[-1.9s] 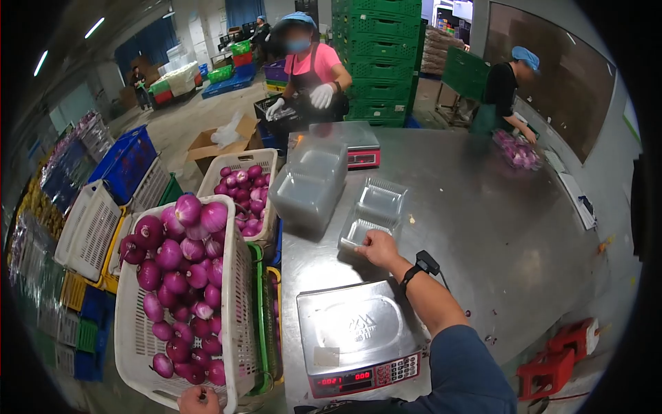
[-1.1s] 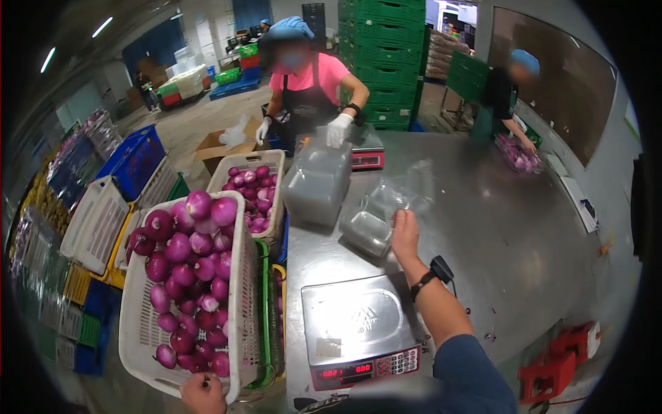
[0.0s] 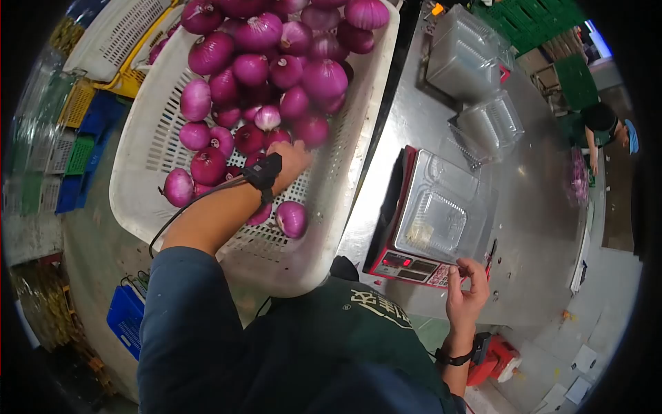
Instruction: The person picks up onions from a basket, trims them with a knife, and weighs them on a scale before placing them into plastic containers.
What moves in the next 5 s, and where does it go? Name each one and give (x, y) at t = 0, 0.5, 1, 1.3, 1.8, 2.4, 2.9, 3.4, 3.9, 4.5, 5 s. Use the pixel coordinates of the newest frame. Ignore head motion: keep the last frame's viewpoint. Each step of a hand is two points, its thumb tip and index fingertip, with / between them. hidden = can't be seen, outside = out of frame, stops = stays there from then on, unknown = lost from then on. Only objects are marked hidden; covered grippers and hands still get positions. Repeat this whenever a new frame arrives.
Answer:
clear plastic clamshell container: (442, 209) (442, 209) (442, 209) (442, 209) (442, 209) (442, 209) (442, 209) (444, 206) (459, 224) (489, 245) (522, 258)
pale purple onion: (297, 153) (377, 163) (466, 232) (474, 248) (486, 263) (505, 253) (473, 234) (472, 233) (472, 233) (499, 250) (530, 261)
dark purple onion: (292, 218) (292, 218) (293, 213) (297, 205) (318, 165) (460, 261) (449, 233) (443, 228) (463, 237) (487, 249) (521, 249)
left hand: (293, 171)/(300, 159) (382, 114)/(378, 128) (299, 231)/(301, 205) (296, 228)/(302, 210) (311, 242)/(326, 99) (469, 298)/(474, 233) (453, 250)/(471, 220) (413, 235)/(400, 213) (419, 249)/(416, 240) (440, 254)/(439, 236) (486, 261)/(481, 246)
right hand: (454, 269)/(461, 261) (358, 207)/(410, 142) (502, 237)/(460, 216) (504, 267)/(478, 229) (486, 284)/(500, 245) (506, 272)/(513, 242) (471, 248)/(494, 225) (507, 210)/(502, 204) (481, 268)/(496, 235) (491, 269)/(486, 255) (522, 260)/(514, 249)

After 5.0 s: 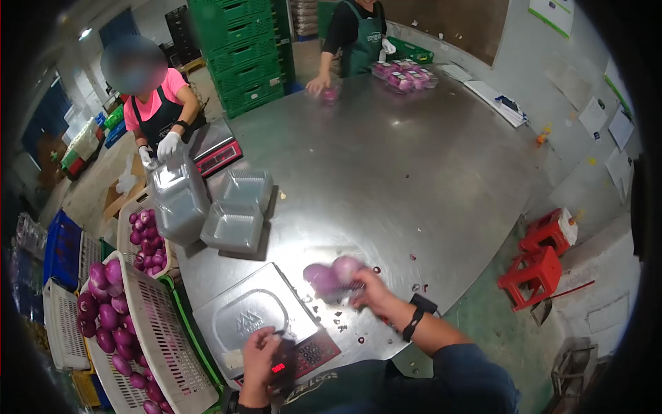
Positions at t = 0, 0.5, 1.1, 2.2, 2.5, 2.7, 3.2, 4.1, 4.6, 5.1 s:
white plastic onion basket: (134, 342) (134, 342) (136, 352) (138, 361) stops
clear plastic clamshell container: (336, 280) (396, 114) (396, 114) hidden hidden hidden hidden hidden hidden hidden
pale purple onion: (348, 271) (398, 117) (398, 117) hidden hidden hidden hidden hidden hidden hidden
dark purple onion: (322, 278) (393, 109) (393, 109) hidden hidden hidden hidden hidden hidden hidden
clear plastic clamshell container: hidden hidden (241, 206) (260, 300) (242, 325) (238, 321) stops
purple onion: hidden hidden hidden hidden (145, 388) (151, 391) (124, 376) (215, 351) (216, 351) (199, 366)
dark purple onion: hidden hidden hidden hidden hidden hidden hidden (171, 407) (152, 393) (176, 402)
left hand: (276, 339)/(270, 329) (155, 404)/(155, 406) outside (142, 407)/(136, 401) (151, 397)/(147, 385) (157, 400)/(152, 384) (122, 380)/(121, 361) (171, 409)/(161, 402) (154, 402)/(151, 386) outside/(151, 391)
right hand: (354, 270)/(348, 265) (340, 184)/(347, 179) (225, 249)/(232, 248) (246, 336)/(247, 327) (232, 384)/(227, 370) (228, 381)/(229, 371) (172, 385)/(160, 367) (215, 364)/(213, 329) (220, 359)/(215, 334) (213, 392)/(202, 356)

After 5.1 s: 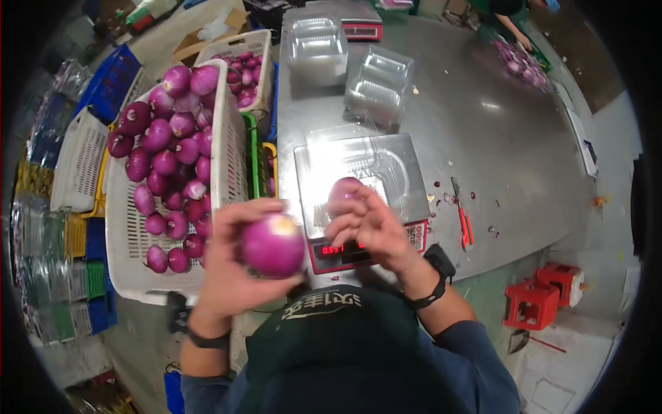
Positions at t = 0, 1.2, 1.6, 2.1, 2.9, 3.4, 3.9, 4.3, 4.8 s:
white plastic onion basket: (174, 186) (174, 186) (174, 186) (174, 186) (174, 186) (174, 186) (186, 175) (174, 186) (177, 192)
clear plastic clamshell container: (346, 172) (346, 172) (354, 184) (357, 204) (415, 196) (519, 126) (551, 102) stops
purple onion: (346, 195) (376, 198) (377, 199) (384, 200) (460, 191) (541, 115) hidden hidden hidden
dark purple onion: (273, 245) (347, 208) (342, 208) (344, 210) (435, 189) (541, 126) hidden hidden hidden
left hand: (297, 279)/(257, 212) (355, 221)/(346, 187) (334, 238)/(314, 218) (325, 237)/(320, 239) (404, 212)/(397, 200) (369, 194)/(361, 188) (191, 258)/(185, 254) (205, 256)/(200, 263) (206, 254)/(202, 263)
right hand: (360, 235)/(346, 185) (379, 212)/(388, 178) (394, 163)/(401, 148) (407, 229)/(403, 194) (458, 194)/(451, 183) (536, 131)/(531, 136) (632, 184)/(628, 181) unknown

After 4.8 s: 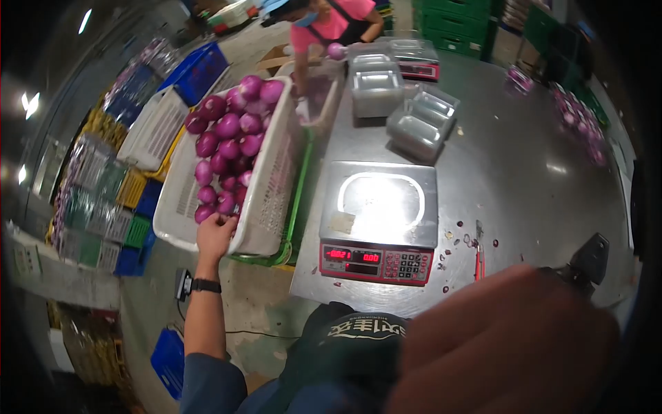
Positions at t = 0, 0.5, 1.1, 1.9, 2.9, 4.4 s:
clear plastic clamshell container: hidden hidden hidden (418, 113) (412, 111) (332, 182)
large pale purple onion: (204, 173) (204, 173) (204, 173) (204, 173) (203, 167) (344, 196)
left hand: (233, 219)/(228, 226) (234, 218)/(228, 225) (230, 219)/(227, 226) (234, 220)/(229, 224) (210, 174)/(197, 158) (200, 169)/(196, 165)
right hand: outside (334, 411)/(319, 371) (327, 338)/(303, 294) (406, 137)/(412, 140) (412, 139)/(418, 137) (327, 206)/(357, 177)

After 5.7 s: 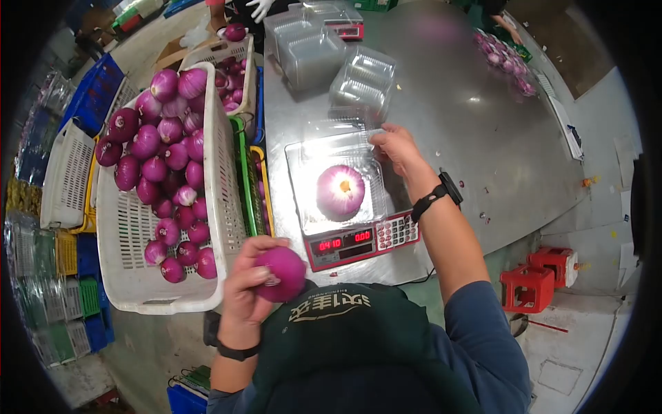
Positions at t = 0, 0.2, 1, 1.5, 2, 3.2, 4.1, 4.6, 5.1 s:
clear plastic clamshell container: (341, 176) (344, 183) (357, 192) (418, 180) (494, 111) hidden hidden hidden hidden
large pale purple onion: (340, 191) (340, 191) (365, 191) (429, 174) (496, 108) hidden hidden hidden hidden
dark purple onion: (279, 273) (325, 267) (402, 251) (484, 206) (494, 134) (312, 163) (332, 189) (322, 157) (374, 168)
clear plastic clamshell container: hidden hidden hidden hidden hidden (395, 52) (360, 167) stops
purple onion: hidden hidden hidden hidden hidden hidden hidden (168, 248) (116, 194)
left hand: (257, 267)/(270, 242) (295, 234)/(307, 236) (321, 231)/(328, 233) (393, 199)/(395, 203) (394, 196)/(392, 192) (308, 230)/(300, 199) (158, 216)/(151, 209) (202, 252)/(188, 249) (131, 220)/(135, 173)
right hand: (370, 137)/(379, 128) (384, 175)/(378, 141) (404, 217)/(401, 195) (443, 182)/(434, 171) (499, 119)/(498, 125) (402, 103)/(400, 109) (386, 177)/(355, 156) (383, 200)/(395, 165) (396, 193)/(405, 155)

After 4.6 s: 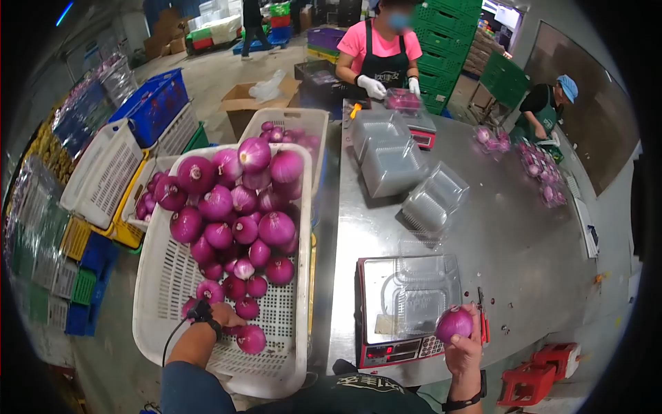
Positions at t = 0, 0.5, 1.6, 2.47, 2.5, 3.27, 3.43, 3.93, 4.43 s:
dark purple onion: (454, 325) (475, 328) (521, 317) (507, 331) (506, 333) (478, 317) (504, 299) (542, 265) (572, 210)
clear plastic clamshell container: (425, 288) (425, 288) (425, 288) (432, 316) (430, 317) (442, 310) (478, 319) (535, 261) (571, 206)
purple onion: (225, 323) (249, 315) (507, 326) (489, 340) (489, 339) (527, 280) (531, 272) (540, 253) (570, 202)
left hand: (245, 325)/(227, 315) (231, 318)/(234, 265) (435, 328)/(438, 307) (390, 340)/(387, 341) (393, 339)/(390, 340) (406, 308)/(388, 298) (447, 310)/(431, 299) (443, 296)/(431, 281) (288, 359)/(260, 358)
right hand: (457, 336)/(466, 305) (463, 328)/(472, 295) (450, 319)/(456, 298) (458, 339)/(461, 312) (456, 337)/(459, 313) (475, 319)/(472, 313) (480, 322)/(474, 311) (529, 266)/(519, 268) (496, 229)/(497, 222)

